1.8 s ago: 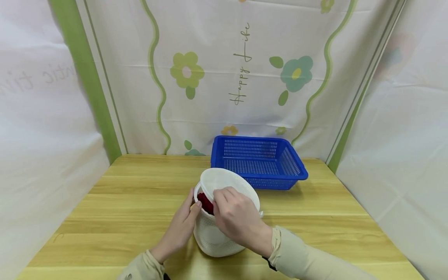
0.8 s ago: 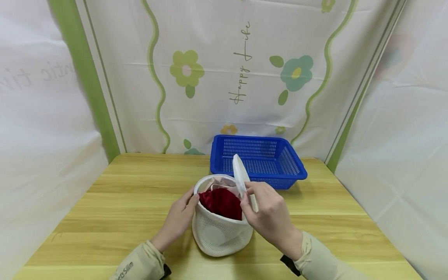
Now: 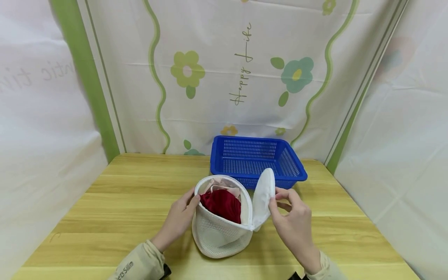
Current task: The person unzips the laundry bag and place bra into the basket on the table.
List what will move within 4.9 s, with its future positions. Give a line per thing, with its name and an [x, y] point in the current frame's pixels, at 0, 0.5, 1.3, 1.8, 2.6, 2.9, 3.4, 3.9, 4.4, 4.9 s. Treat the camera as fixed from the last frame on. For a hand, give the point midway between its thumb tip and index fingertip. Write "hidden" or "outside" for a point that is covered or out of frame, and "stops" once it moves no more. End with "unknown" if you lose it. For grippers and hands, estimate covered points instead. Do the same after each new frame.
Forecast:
right hand: [274, 201] [287, 205] [299, 204] [302, 207] [295, 202] [286, 203] [277, 206] [270, 202] [244, 199] [227, 200]

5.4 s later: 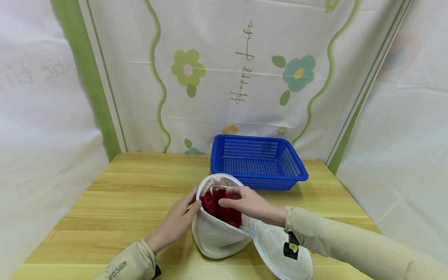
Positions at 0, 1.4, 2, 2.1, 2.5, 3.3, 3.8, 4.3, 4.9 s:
dark red bra: [221, 207] [216, 203] [216, 203] [217, 203] [222, 208] [225, 206] [228, 202] [233, 197] [233, 198]
right hand: [219, 201] [208, 213] [211, 208] [212, 207] [220, 207] [226, 202] [228, 195] [235, 188] [235, 192]

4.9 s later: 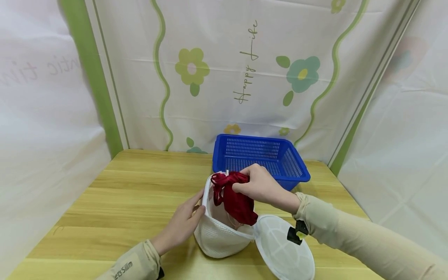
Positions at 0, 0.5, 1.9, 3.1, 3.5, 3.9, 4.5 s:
dark red bra: [236, 198] [236, 200] [245, 165] [245, 151] [242, 153] [238, 155] [232, 164]
right hand: [237, 192] [239, 195] [250, 162] [247, 149] [245, 152] [242, 157] [238, 162]

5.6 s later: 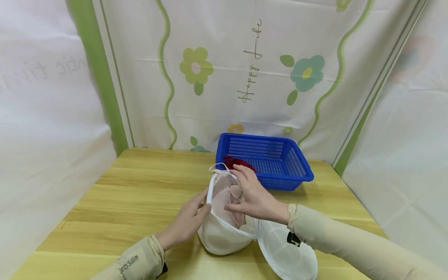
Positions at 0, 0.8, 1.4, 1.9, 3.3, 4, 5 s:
left hand: [210, 195] [211, 197] [209, 211] [208, 212] [206, 209] stops
right hand: [227, 190] [220, 203] [219, 203] [219, 203] [220, 215] [228, 204] [224, 201]

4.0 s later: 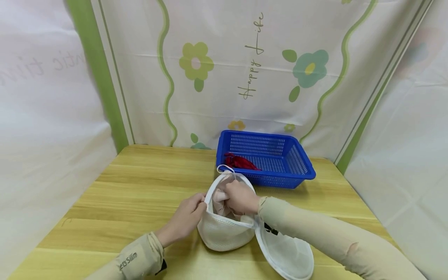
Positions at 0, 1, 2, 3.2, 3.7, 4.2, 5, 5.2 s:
pale pink bra: [224, 198] [228, 193] [233, 188] [250, 163] [262, 155] [270, 152] [267, 156] [267, 156]
right hand: [228, 203] [224, 199] [228, 186] [246, 159] [259, 145] [268, 143] [264, 148] [263, 147]

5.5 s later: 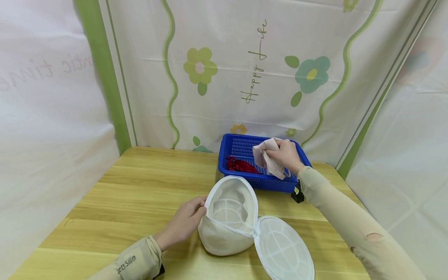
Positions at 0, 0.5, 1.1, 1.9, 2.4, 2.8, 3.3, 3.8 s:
right hand: [267, 150] [266, 149] [271, 160] [282, 165] [284, 161] stops

